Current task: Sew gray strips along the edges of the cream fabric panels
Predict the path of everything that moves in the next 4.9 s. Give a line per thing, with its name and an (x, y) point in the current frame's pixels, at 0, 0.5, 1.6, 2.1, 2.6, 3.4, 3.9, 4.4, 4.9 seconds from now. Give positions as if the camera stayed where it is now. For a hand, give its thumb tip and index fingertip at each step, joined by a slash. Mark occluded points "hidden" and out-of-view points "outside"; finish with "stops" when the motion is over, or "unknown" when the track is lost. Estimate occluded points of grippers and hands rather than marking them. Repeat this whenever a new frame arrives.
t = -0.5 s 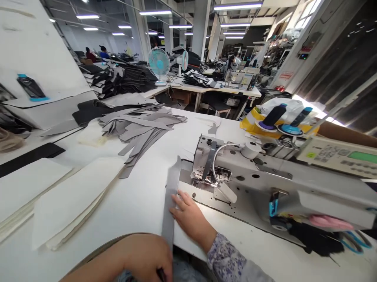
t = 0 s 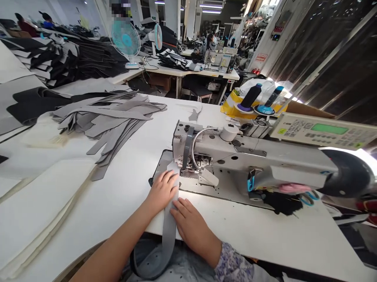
gray fabric strip: (170, 223) (170, 224) (166, 221) (165, 218) (168, 213) (167, 213) (171, 230) stops
cream fabric panel: (38, 205) (38, 205) (38, 205) (38, 205) (38, 205) (25, 201) (146, 226) (148, 220) (147, 220)
left hand: (176, 185)/(179, 175) (178, 189)/(181, 179) (6, 196)/outside outside outside (68, 198)/(76, 190) (166, 195)/(171, 188) (170, 178)/(167, 180) (170, 178)/(168, 177)
right hand: (177, 219)/(170, 211) (177, 223)/(170, 214) (177, 213)/(168, 204) (171, 236)/(156, 232) (160, 255)/(161, 251) (166, 240)/(157, 235) (173, 209)/(167, 209) (174, 203)/(170, 202) (174, 201)/(171, 201)

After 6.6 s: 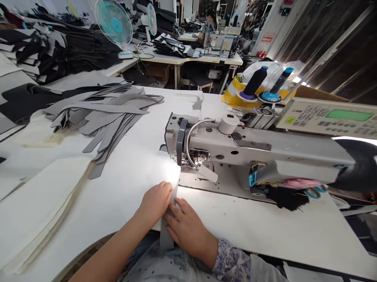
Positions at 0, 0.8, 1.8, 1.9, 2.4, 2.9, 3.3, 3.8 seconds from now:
gray fabric strip: (167, 218) (169, 212) (172, 190) (172, 188) (174, 181) (175, 177) (175, 174) (176, 173)
cream fabric panel: (144, 182) (148, 170) (153, 156) (153, 154) (153, 146) (155, 142) (154, 138) (156, 134)
left hand: (168, 191)/(168, 196) (168, 183)/(170, 187) (171, 176)/(171, 181) (171, 176)/(172, 180) (174, 172)/(175, 175) (167, 176)/(174, 176) (171, 173)/(175, 174) (171, 172)/(175, 174)
right hand: (167, 228)/(163, 213) (167, 218)/(165, 199) (167, 217)/(168, 205) (167, 217)/(169, 206) (168, 206)/(168, 192) (168, 205)/(168, 192) (169, 201)/(169, 188) (171, 193)/(171, 190)

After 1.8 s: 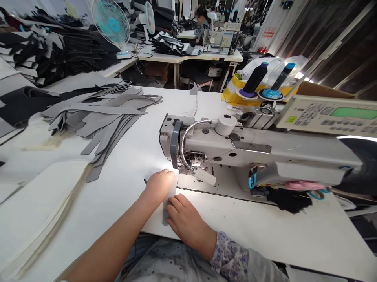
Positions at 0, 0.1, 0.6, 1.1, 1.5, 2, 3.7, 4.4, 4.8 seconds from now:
gray fabric strip: (171, 192) (171, 190) (173, 183) (175, 178) (174, 175) (175, 174) (183, 106) stops
cream fabric panel: (150, 158) (150, 156) (151, 148) (152, 144) (151, 140) (153, 136) (163, 116) stops
gray fabric strip: hidden hidden hidden hidden hidden hidden (99, 144) (168, 226) (168, 222)
left hand: (169, 179)/(169, 183) (169, 178)/(170, 182) (172, 175)/(174, 177) (165, 178)/(172, 178) (169, 176)/(173, 176) (169, 174)/(174, 176) (112, 154)/(117, 152) (170, 188)/(173, 177) (172, 183)/(175, 173)
right hand: (165, 221)/(166, 208) (165, 220)/(167, 210) (166, 209)/(166, 195) (166, 208)/(165, 195) (167, 204)/(167, 191) (169, 195)/(169, 193) (172, 193)/(167, 192) (175, 227)/(165, 217) (176, 218)/(165, 209)

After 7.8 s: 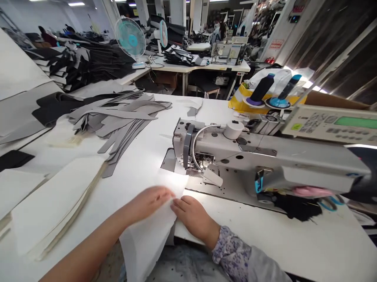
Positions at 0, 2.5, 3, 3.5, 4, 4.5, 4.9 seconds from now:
gray fabric strip: (172, 232) (173, 218) (174, 218) (178, 213) (177, 204) (179, 191) (182, 183)
cream fabric panel: (150, 227) (158, 205) (152, 185) (156, 176) (158, 163) (161, 155) (162, 149)
left hand: (169, 200)/(177, 197) (180, 160)/(178, 161) (172, 201)/(172, 207) (175, 188)/(176, 192) (174, 181)/(179, 181) (178, 179)/(177, 184) (178, 177)/(181, 179)
right hand: (175, 210)/(172, 210) (180, 190)/(175, 189) (180, 200)/(178, 199) (175, 224)/(174, 217) (173, 216)/(171, 198) (172, 217)/(172, 208) (175, 209)/(173, 196)

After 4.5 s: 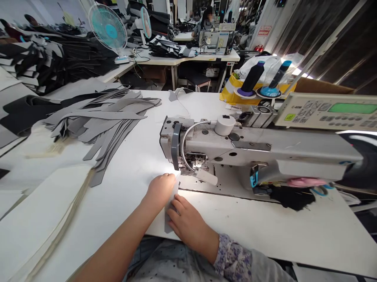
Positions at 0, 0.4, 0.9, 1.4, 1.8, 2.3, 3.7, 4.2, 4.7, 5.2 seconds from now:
gray fabric strip: (173, 194) (175, 186) (175, 183) (175, 180) (177, 176) (176, 174) (189, 109) stops
cream fabric panel: (150, 158) (151, 151) (153, 145) (153, 143) (153, 140) (153, 137) (165, 121) stops
gray fabric strip: hidden hidden hidden hidden hidden hidden (92, 152) (148, 212) (169, 226) (169, 224)
left hand: (172, 180)/(171, 185) (172, 179)/(175, 180) (172, 178)/(174, 181) (165, 181)/(175, 179) (171, 176)/(175, 177) (172, 173)/(176, 175) (108, 152)/(104, 151) (157, 249)/(157, 252) (173, 187)/(176, 176) (172, 185)/(178, 176)
right hand: (168, 222)/(168, 212) (170, 213)/(168, 200) (177, 206)/(172, 201) (177, 203)/(171, 200) (176, 195)/(170, 192) (176, 193)/(172, 189) (180, 193)/(171, 189) (156, 225)/(151, 218) (175, 234)/(169, 225) (175, 228)/(170, 224)

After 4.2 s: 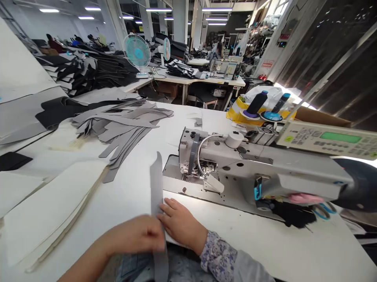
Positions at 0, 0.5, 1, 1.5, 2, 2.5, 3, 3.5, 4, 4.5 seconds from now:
gray fabric strip: (157, 211) (174, 229) (175, 227) (174, 224) (174, 223) (175, 217) (170, 217) (175, 210) (177, 243) (178, 238)
cream fabric panel: (53, 204) (53, 204) (53, 204) (53, 204) (53, 204) (53, 204) (52, 204) (70, 192) (154, 226) (156, 224)
left hand: (165, 246)/(164, 251) (181, 192)/(184, 182) (180, 189)/(186, 182) (171, 185)/(174, 177) outside outside (61, 222)/(64, 223) (106, 206)/(114, 193) (174, 192)/(177, 182) (177, 180)/(170, 185)
right hand: (163, 226)/(158, 219) (180, 238)/(175, 228) (181, 232)/(176, 227) (181, 223)/(175, 216) (179, 231)/(174, 221) (165, 269)/(162, 266) (175, 259)/(160, 263) (176, 228)/(166, 222) (178, 221)/(172, 220) (183, 212)/(176, 208)

